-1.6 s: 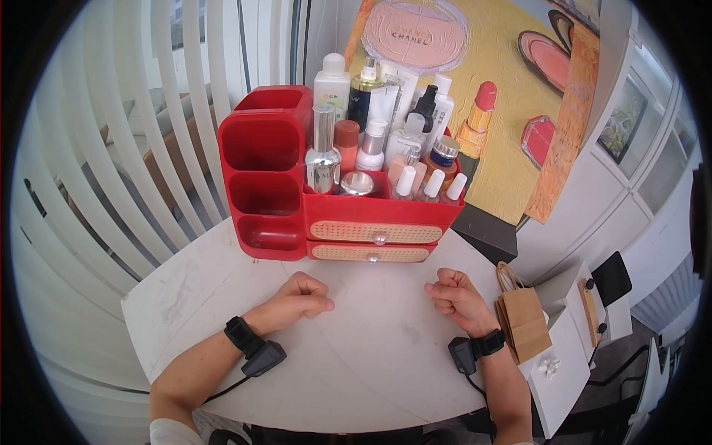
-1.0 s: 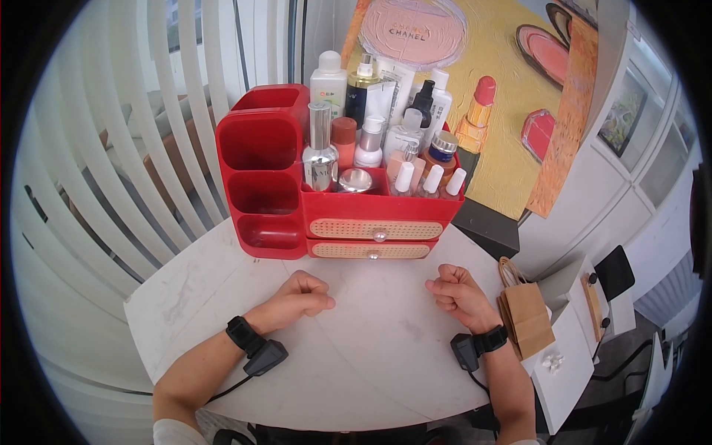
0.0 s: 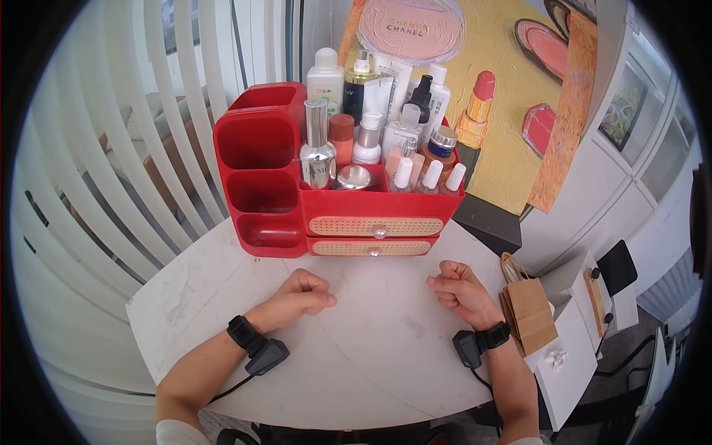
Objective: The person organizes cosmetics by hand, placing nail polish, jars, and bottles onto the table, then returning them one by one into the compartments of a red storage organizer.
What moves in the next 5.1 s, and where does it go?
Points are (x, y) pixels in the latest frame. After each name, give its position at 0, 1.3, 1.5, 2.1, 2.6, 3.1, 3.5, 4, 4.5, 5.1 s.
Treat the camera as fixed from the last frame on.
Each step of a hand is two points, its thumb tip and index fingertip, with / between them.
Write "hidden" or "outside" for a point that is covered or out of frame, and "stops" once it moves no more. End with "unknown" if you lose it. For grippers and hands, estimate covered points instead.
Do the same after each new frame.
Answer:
tall shiny silver bottle: (317, 150) (317, 150) (317, 150) (317, 150) (317, 150) (317, 150) (317, 150) (312, 152) (387, 221) (394, 276)
left hand: (335, 300)/(302, 304) outside outside (318, 394)/(306, 424) (360, 368)/(368, 358) (311, 302)/(297, 314) (293, 297)/(273, 303) (293, 289)/(273, 296) (295, 290)/(276, 299) (296, 291)/(277, 301)
right hand: (429, 281)/(460, 280) (430, 279)/(459, 278) (430, 278)/(458, 278) (430, 278)/(459, 277) (430, 279)/(460, 279) (427, 272)/(466, 278) (346, 175)/(362, 157) (307, 130)/(322, 127) (400, 177)/(413, 160) (401, 264)/(413, 247)

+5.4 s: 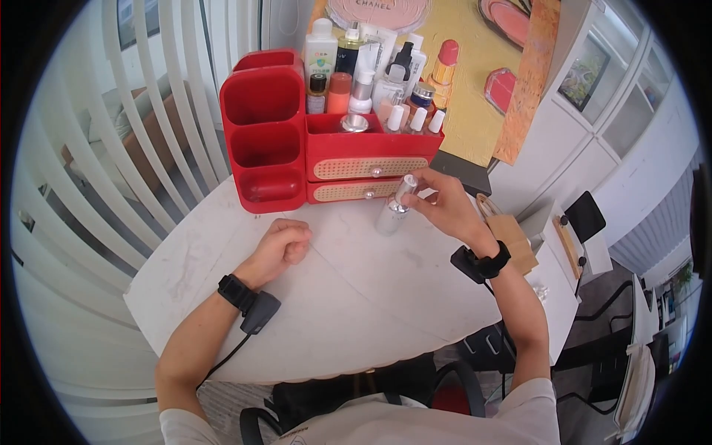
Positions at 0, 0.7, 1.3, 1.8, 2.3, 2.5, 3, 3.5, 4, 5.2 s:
coral bottle with dark pink cap: (338, 93) (336, 92) (344, 84) (395, 211) (387, 230) stops
small gray and yellow bottle with black cap: (316, 93) (316, 93) (316, 93) (316, 93) (316, 93) (316, 93) (317, 91) (338, 62) (427, 225) (401, 239)
right hand: (402, 197)/(406, 182) (345, 90)/(343, 75) (350, 71)/(342, 51) (409, 203)/(394, 186) (403, 229)/(390, 217) (395, 177)/(381, 149) (317, 88)/(317, 66) (349, 52)/(361, 16) (437, 222)/(441, 186) (358, 86)/(365, 62)

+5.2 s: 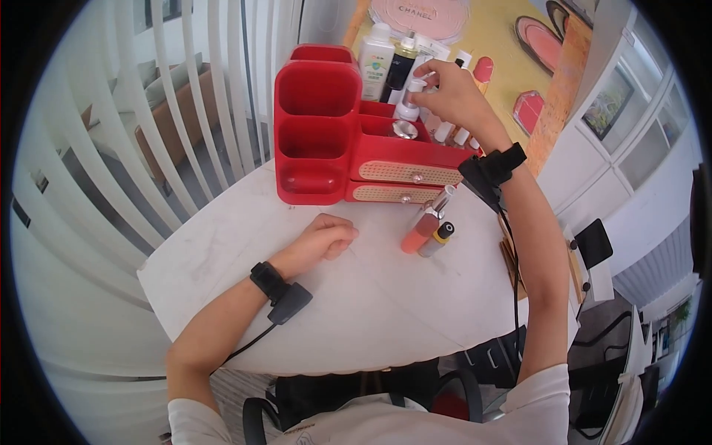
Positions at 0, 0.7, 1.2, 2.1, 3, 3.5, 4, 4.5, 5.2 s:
small white bottle with silver collar: (411, 101) (506, 171) (469, 227) (453, 231) (444, 234) stops
right hand: (414, 96)/(420, 74) (512, 162)/(527, 125) (468, 227)/(481, 204) (453, 238)/(461, 210) (452, 254)/(451, 232) (499, 181)/(497, 161) (469, 113)/(474, 105) (462, 118)/(473, 107) (463, 125)/(471, 103)

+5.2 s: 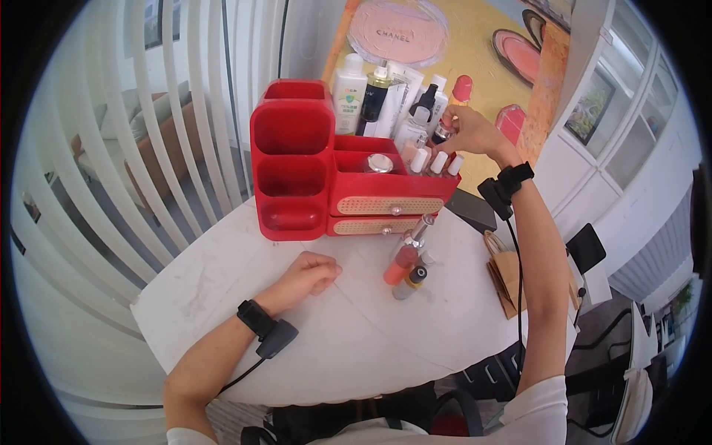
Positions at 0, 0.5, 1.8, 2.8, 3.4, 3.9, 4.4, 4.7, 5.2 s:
small dark blue jar with silver lid: (446, 127) (473, 117) (419, 227) (400, 291) (362, 292) (363, 289) stops
round amber jar: (439, 148) (456, 150) (355, 260) stops
round jar with mirrored silver lid: (379, 164) (379, 164) (379, 164) (357, 255) (347, 291) stops
left hand: (339, 271)/(324, 281) (338, 269)/(324, 281) (348, 253)/(340, 268) (362, 267)/(351, 237) (354, 305)/(343, 272) (343, 313)/(348, 247) (362, 242)/(350, 203) (424, 159)/(408, 141) (427, 147)/(423, 139)
right hand: (439, 152)/(448, 128) (459, 145)/(478, 114) (418, 238)/(424, 220) (402, 300)/(404, 283) (374, 301)/(369, 283) (378, 296)/(372, 273) (456, 264)/(466, 253) (471, 229)/(475, 225) (480, 230)/(478, 228)

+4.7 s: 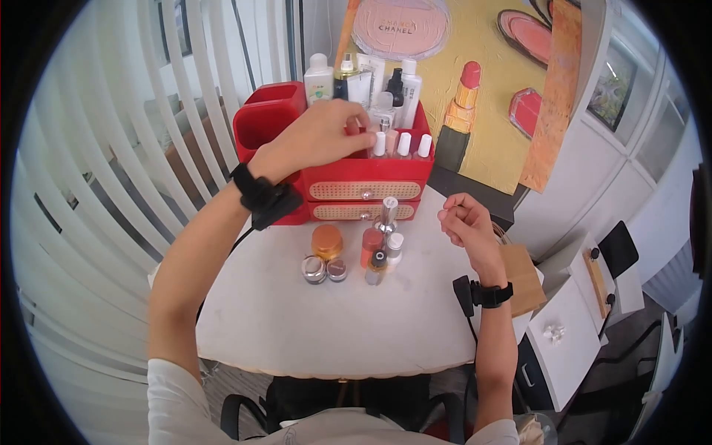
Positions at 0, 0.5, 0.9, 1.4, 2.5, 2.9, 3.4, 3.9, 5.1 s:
clear nail polish with white cap: (378, 146) (381, 141) (295, 198) (275, 241) stops
pale yellow nail polish with white cap: (403, 147) (403, 147) (403, 147) (403, 147) (315, 177) (288, 235) (291, 240) stops
pink nail polish with white cap: (424, 148) (424, 148) (424, 148) (424, 148) (424, 148) (424, 148) (424, 148) (426, 145) (281, 254)
left hand: (370, 139)/(361, 125) (381, 128)/(379, 121) (287, 182)/(292, 174) (267, 238)/(271, 227) (307, 163)/(307, 154) (281, 232)/(286, 221) (292, 211)/(302, 189) (429, 140)/(426, 134) (281, 214)/(286, 200)

